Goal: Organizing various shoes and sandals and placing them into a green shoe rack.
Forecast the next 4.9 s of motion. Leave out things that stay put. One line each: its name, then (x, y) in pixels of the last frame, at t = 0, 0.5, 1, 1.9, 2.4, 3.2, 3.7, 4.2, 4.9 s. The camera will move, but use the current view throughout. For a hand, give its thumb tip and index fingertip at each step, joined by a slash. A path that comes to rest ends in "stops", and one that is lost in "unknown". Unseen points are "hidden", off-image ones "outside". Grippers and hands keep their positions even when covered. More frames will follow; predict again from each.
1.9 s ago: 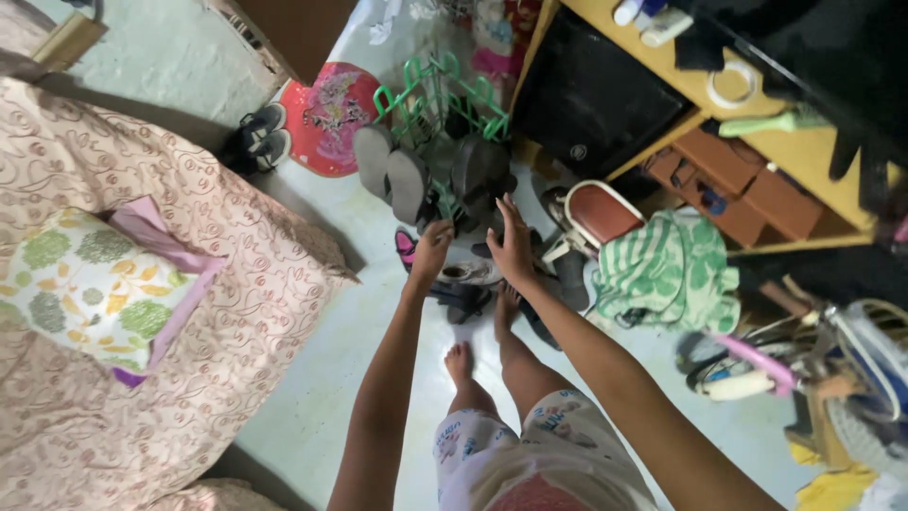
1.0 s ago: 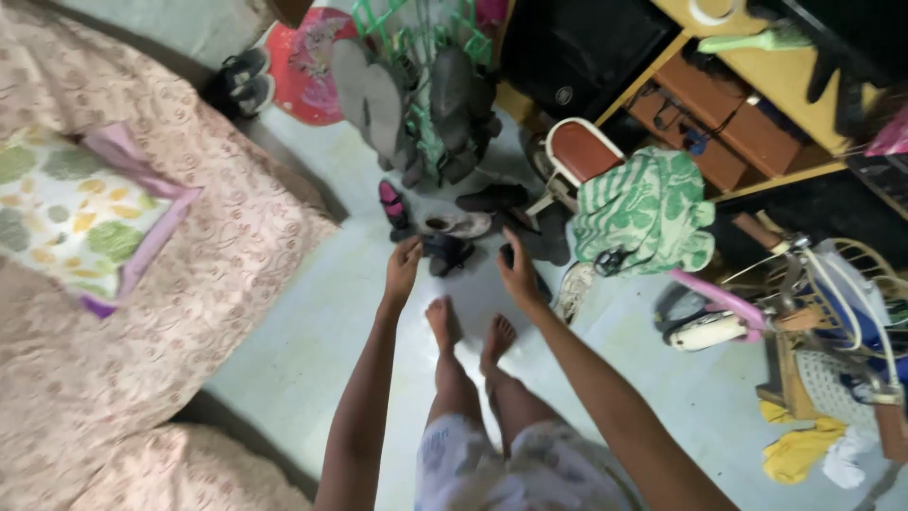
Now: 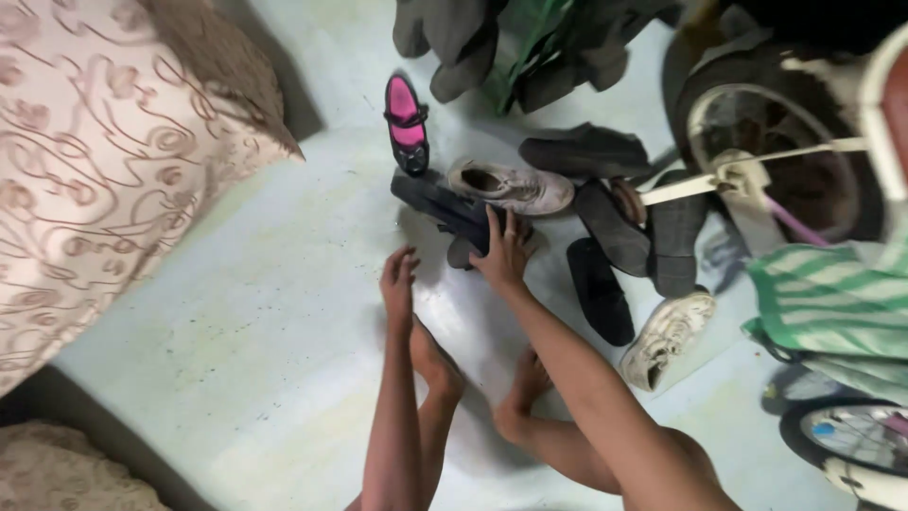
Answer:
black chunky-soled sandal: (447, 210) (444, 225) (450, 265) (660, 124) outside outside outside outside outside
left hand: (405, 259)/(406, 248) (366, 275)/(366, 264) (307, 318)/(302, 248) unknown
right hand: (472, 255)/(489, 206) (451, 247)/(487, 201) (538, 314)/(546, 237) outside/(890, 69) outside outside unknown

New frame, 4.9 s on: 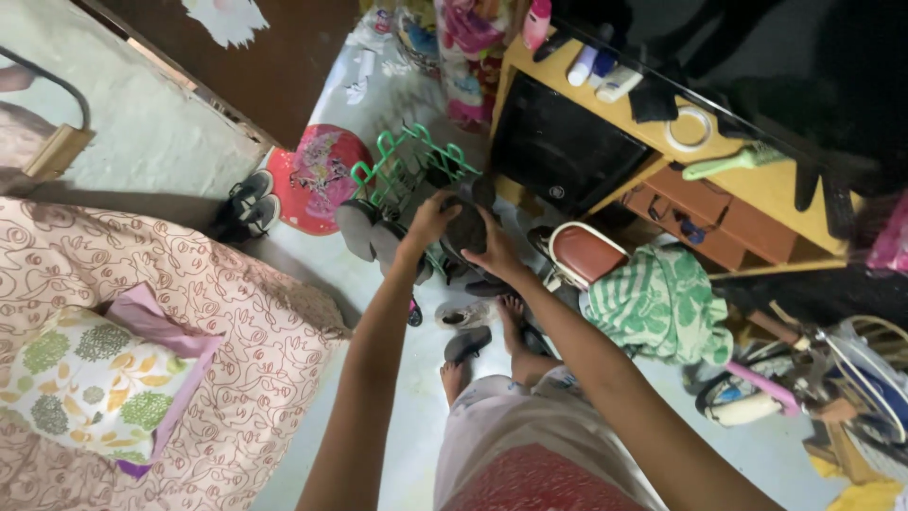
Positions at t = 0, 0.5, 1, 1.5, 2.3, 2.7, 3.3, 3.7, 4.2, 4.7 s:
black chunky-soled sandal: (463, 229) (431, 246) (424, 253) (432, 270) (430, 260) (439, 249) stops
left hand: (459, 208)/(454, 192) (428, 237)/(425, 228) (416, 256)/(418, 251) (418, 264)/(424, 255) (376, 260)/(383, 258) (364, 292)/(377, 282) (390, 373)/(407, 352) (416, 429)/(429, 410) outside outside
right hand: (463, 252)/(478, 203) (409, 271)/(435, 225) (405, 275)/(422, 230) (416, 291)/(434, 245) (417, 265)/(418, 238) (438, 276)/(439, 257) (503, 381)/(501, 363) (506, 440)/(506, 424) outside/(504, 510) outside

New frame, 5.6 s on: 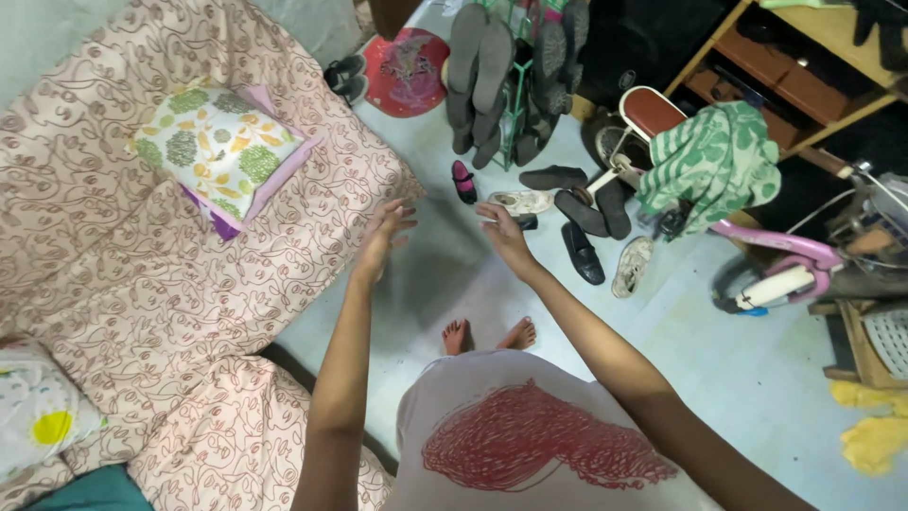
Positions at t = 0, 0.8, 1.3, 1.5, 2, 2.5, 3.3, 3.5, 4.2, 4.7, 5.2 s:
left hand: (400, 209)/(407, 201) (485, 200)/(490, 196) (559, 160)/(566, 163) (569, 144)/(575, 147) (581, 116)/(585, 123) (649, 114)/(647, 125) (724, 152)/(718, 159) (722, 162)/(717, 167) (670, 205)/(666, 208) (646, 231)/(646, 232) (634, 244)/(632, 247)
right hand: (483, 224)/(481, 205) (549, 240)/(555, 219) (649, 241)/(661, 227) (666, 235)/(678, 220) (664, 203)/(678, 190) (706, 221)/(722, 216) (767, 255)/(782, 247) (756, 258)/(773, 252) (683, 258)/(697, 255) (643, 268)/(659, 267) (623, 283)/(628, 277)

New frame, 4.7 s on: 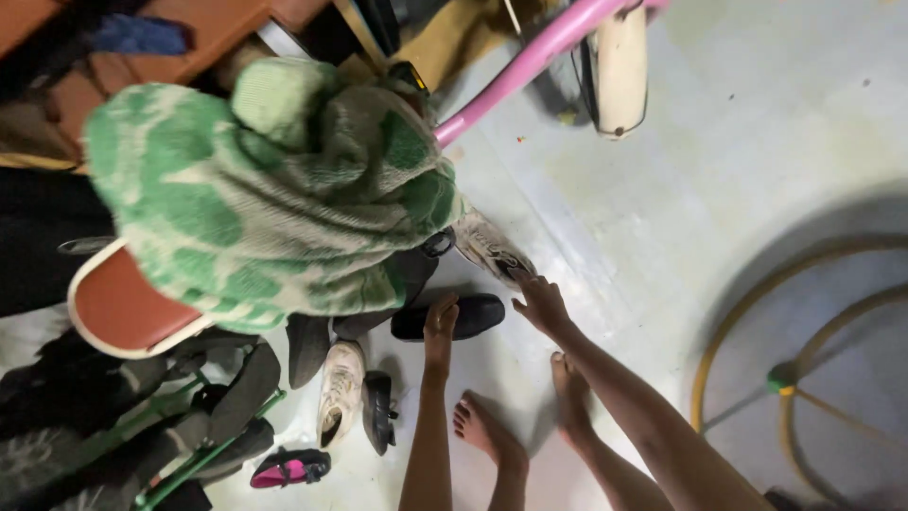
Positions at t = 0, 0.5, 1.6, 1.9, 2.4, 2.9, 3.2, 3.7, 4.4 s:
worn white sneaker: (492, 248) (489, 250) (432, 448) outside outside outside outside outside outside
left hand: (452, 306)/(452, 293) (466, 298)/(468, 290) outside/(425, 486) outside outside outside outside outside outside
right hand: (511, 301)/(515, 269) (518, 296)/(509, 283) outside outside outside outside outside outside outside

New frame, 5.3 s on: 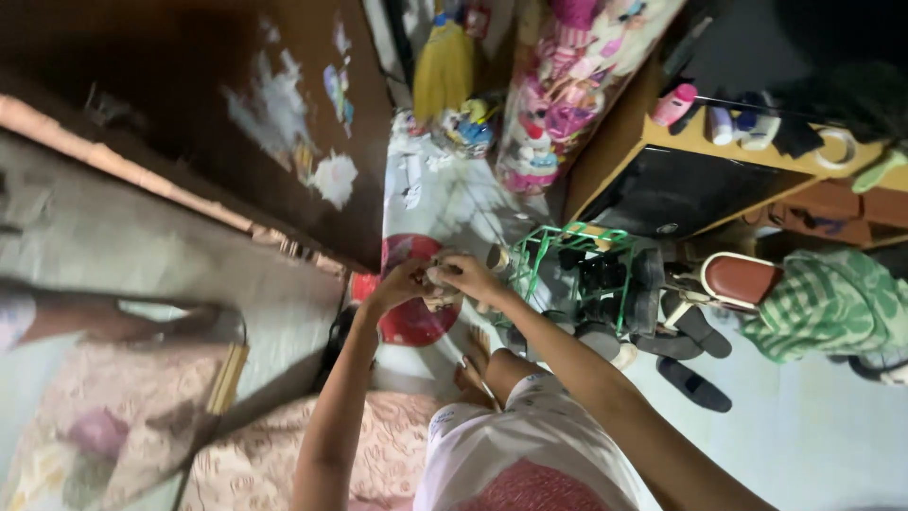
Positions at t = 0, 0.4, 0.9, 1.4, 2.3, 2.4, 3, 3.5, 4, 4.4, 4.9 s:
worn white sneaker: (440, 281) (463, 243) (470, 229) (499, 242) (461, 282) (458, 282) (465, 296) (473, 303) (474, 309) stops
left hand: (438, 289)/(436, 273) (430, 241)/(435, 245) (459, 192)/(468, 203) (458, 234)/(492, 195) (466, 273)/(502, 226) (469, 271)/(499, 225) (488, 279)/(504, 240) (503, 284)/(516, 245) (504, 289)/(523, 251) (499, 290)/(518, 256) (507, 298)/(520, 261)
right hand: (436, 272)/(438, 266) (455, 238)/(462, 237) (455, 244)/(463, 236) (506, 224)/(483, 204) (502, 261)/(492, 256) (499, 261)/(493, 259) (502, 266)/(507, 268) (512, 286)/(511, 281) (528, 273)/(526, 267) (533, 275)/(530, 270) (515, 302)/(511, 296)

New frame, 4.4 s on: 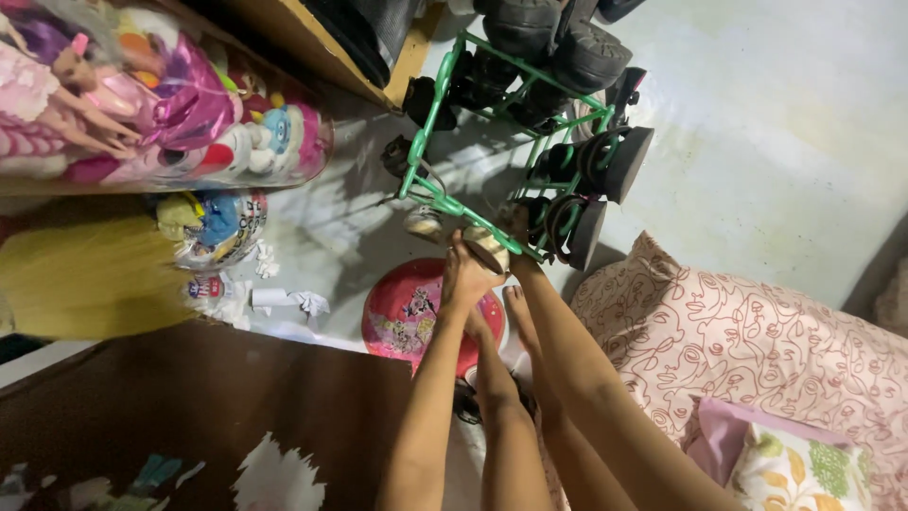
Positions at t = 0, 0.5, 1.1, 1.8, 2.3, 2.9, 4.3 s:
worn white sneaker: (485, 248) (489, 244) (481, 238) (463, 226) (463, 226) (463, 226) hidden
left hand: (506, 270)/(457, 227) (519, 260)/(464, 226) (487, 274)/(470, 240) (461, 298)/(452, 282) (520, 321)/(515, 298) (716, 252)/(694, 231) outside
right hand: (497, 216)/(483, 213) (512, 228)/(499, 227) (514, 271)/(514, 252) (507, 310)/(499, 291) (575, 309)/(566, 290) (778, 275)/(767, 246) outside

